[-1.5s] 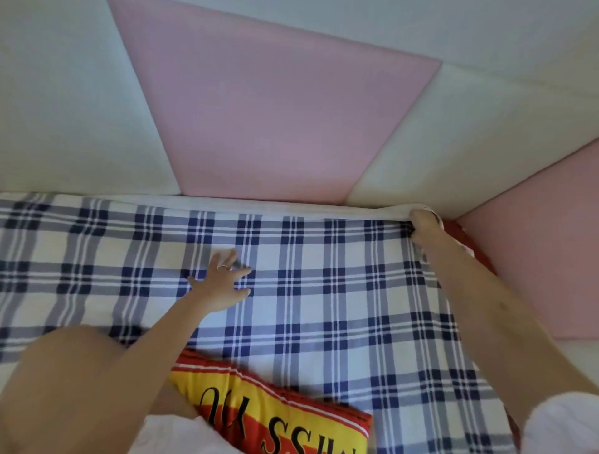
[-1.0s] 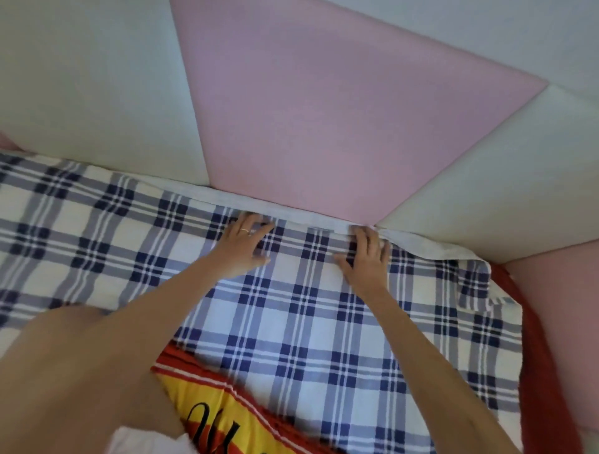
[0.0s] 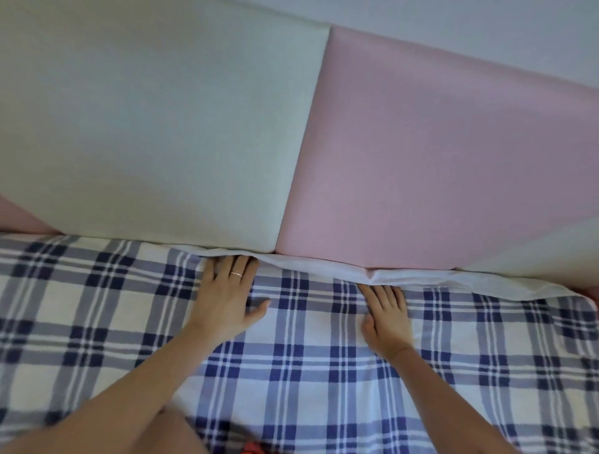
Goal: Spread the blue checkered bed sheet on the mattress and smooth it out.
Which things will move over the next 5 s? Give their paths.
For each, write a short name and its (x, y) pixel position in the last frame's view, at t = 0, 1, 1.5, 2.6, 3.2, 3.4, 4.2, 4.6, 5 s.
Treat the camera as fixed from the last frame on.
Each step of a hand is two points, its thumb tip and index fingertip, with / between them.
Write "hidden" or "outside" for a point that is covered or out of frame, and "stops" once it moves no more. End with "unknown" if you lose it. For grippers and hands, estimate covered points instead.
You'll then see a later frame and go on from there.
blue checkered bed sheet: (290, 356) (234, 352) (235, 348) (230, 352) (217, 371) (237, 364) (348, 403) (409, 439) (483, 433)
left hand: (264, 298)/(246, 266) (215, 302)/(200, 273) (208, 282)/(200, 275) (216, 267)/(225, 264) (248, 294)/(218, 298) (240, 263)/(212, 280) (323, 368)/(299, 314) (457, 433)/(459, 381) (585, 360)/(588, 317)
right hand: (370, 315)/(361, 286) (241, 299)/(257, 264) (233, 267)/(259, 254) (269, 287)/(285, 279) (251, 338)/(245, 292) (283, 330)/(280, 281) (562, 429)/outside (558, 436)/(573, 420) (558, 430)/(569, 413)

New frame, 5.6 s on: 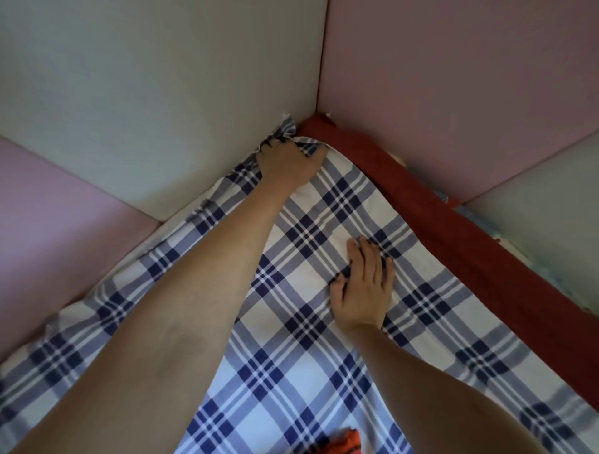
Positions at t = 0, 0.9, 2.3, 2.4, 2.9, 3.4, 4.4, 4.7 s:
blue checkered bed sheet: (281, 337) (291, 331) (265, 353) (264, 358) (260, 357) (260, 353) (248, 361) (255, 354)
left hand: (325, 147)/(284, 141) (336, 129)/(300, 133) (244, 207)/(199, 201) (243, 213)/(200, 206) (260, 221)/(206, 213) (238, 198)/(218, 201) (165, 252)/(149, 246) (166, 288)/(161, 255)

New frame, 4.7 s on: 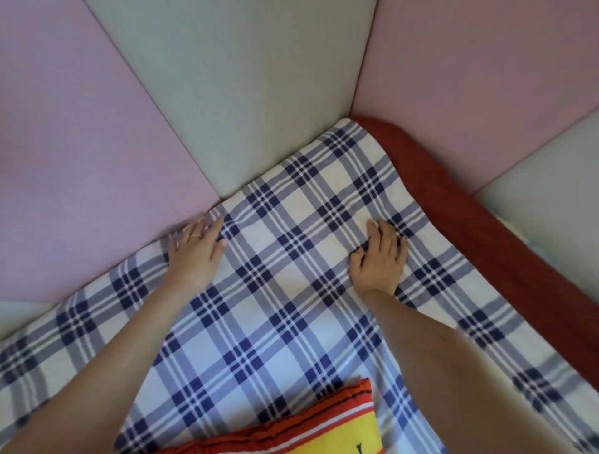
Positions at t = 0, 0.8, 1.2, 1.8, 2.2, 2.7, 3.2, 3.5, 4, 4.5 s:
blue checkered bed sheet: (281, 318) (428, 405) stops
red-bordered floral sheet: (477, 234) (477, 234) (477, 234) outside outside (593, 386) outside outside (594, 359) (585, 356)
left hand: (223, 238)/(220, 214) (426, 381)/(427, 365) (497, 355)/(506, 327) (535, 306)/(553, 307) (539, 330)/(525, 319) (527, 311)/(530, 300) outside (546, 312)/(552, 297) (569, 333)/(527, 290) (563, 329)/(526, 292)
right hand: (362, 250)/(374, 225) (574, 406)/(598, 384) (577, 398)/(580, 390) (575, 395)/(580, 390) (573, 395)/(576, 394) (572, 395)/(567, 397) (577, 396)/(583, 390) stops

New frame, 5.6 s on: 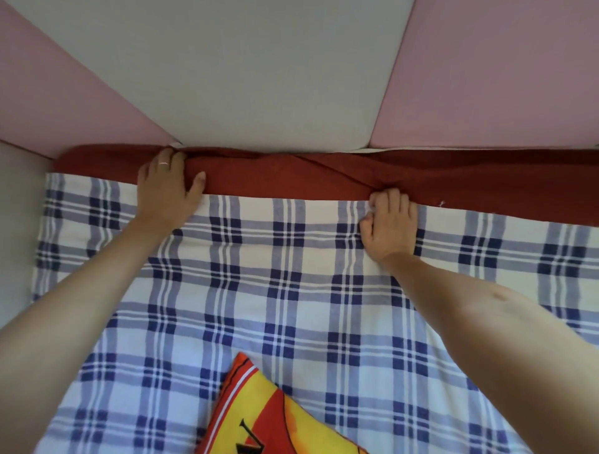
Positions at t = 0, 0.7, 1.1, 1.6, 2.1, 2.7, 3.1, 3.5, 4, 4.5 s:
blue checkered bed sheet: (304, 314) (304, 314) (304, 314) (304, 314) (304, 314) (300, 301) (319, 308) (338, 303) (331, 298) (359, 298)
red-bordered floral sheet: (356, 176) (356, 175) (353, 175) (352, 175) (367, 171) stops
left hand: (201, 175)/(180, 165) (200, 160)/(186, 165) (264, 171)/(253, 162) (293, 177)/(277, 170) (287, 240)/(275, 203) (300, 251)/(280, 205) (300, 250)/(281, 207) (301, 250)/(280, 207) (299, 248)/(277, 204) (340, 260)/(331, 228)
right hand: (371, 213)/(377, 204) (371, 212)/(376, 204) (371, 213)/(376, 204) (371, 212)/(375, 204) (368, 211)/(376, 174) (366, 209)/(387, 179) (376, 225)/(389, 186) (439, 267)/(452, 224) (435, 281)/(437, 242) (435, 282)/(435, 241)

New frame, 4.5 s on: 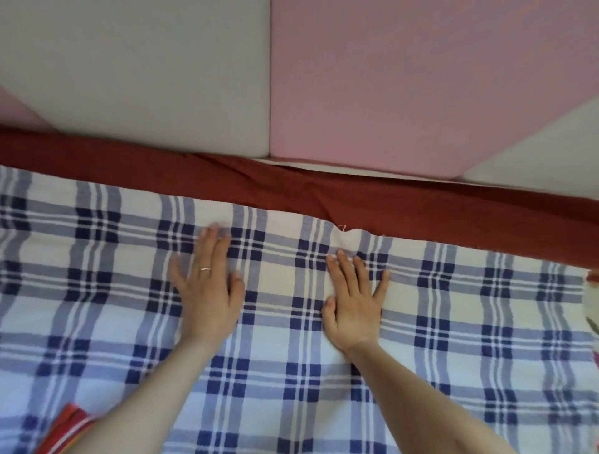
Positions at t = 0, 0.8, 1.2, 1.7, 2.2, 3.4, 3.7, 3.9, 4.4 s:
red-bordered floral sheet: (290, 190) (354, 198) (345, 197) (330, 198) (320, 197) (294, 205) (286, 206) (286, 208) (249, 187)
left hand: (230, 271)/(224, 236) (284, 272)/(262, 246) stops
right hand: (329, 297)/(332, 257) (416, 180)/(424, 166) (425, 187)/(428, 182) (360, 219)/(376, 184) (343, 229)/(354, 189) (293, 180)/(297, 193) (299, 190)/(298, 195) (282, 181)/(266, 178) (280, 234)/(272, 166)

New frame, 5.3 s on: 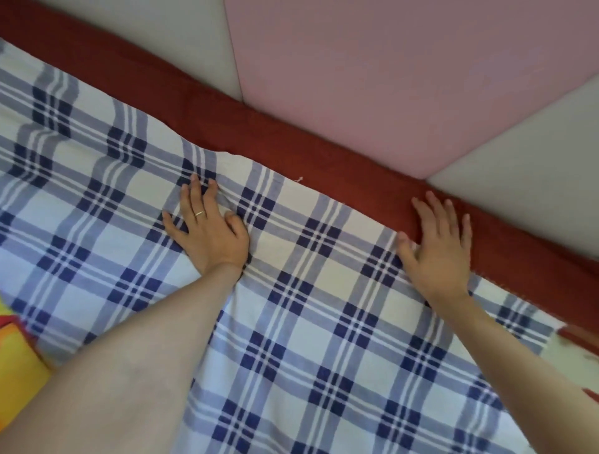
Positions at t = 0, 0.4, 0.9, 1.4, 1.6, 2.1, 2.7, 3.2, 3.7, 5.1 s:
red-bordered floral sheet: (309, 161) (309, 161) (309, 161) (309, 161) (309, 161) (309, 161) (309, 161) (309, 161) (309, 161) (582, 395)
left hand: (225, 217)/(208, 184) (227, 214)/(207, 185) (227, 213)/(206, 184) (231, 214)/(211, 177) (230, 212)/(212, 176) (307, 335)/(280, 294) (313, 335)/(278, 298) (317, 340)/(279, 301) (418, 403)/(379, 375) outside
right hand: (407, 232)/(418, 200) (386, 217)/(386, 186) (402, 266)/(394, 226) (402, 267)/(394, 229) (401, 267)/(393, 228) (403, 267)/(393, 226) (399, 272)/(392, 230) (398, 276)/(392, 231) (393, 280)/(386, 239) outside

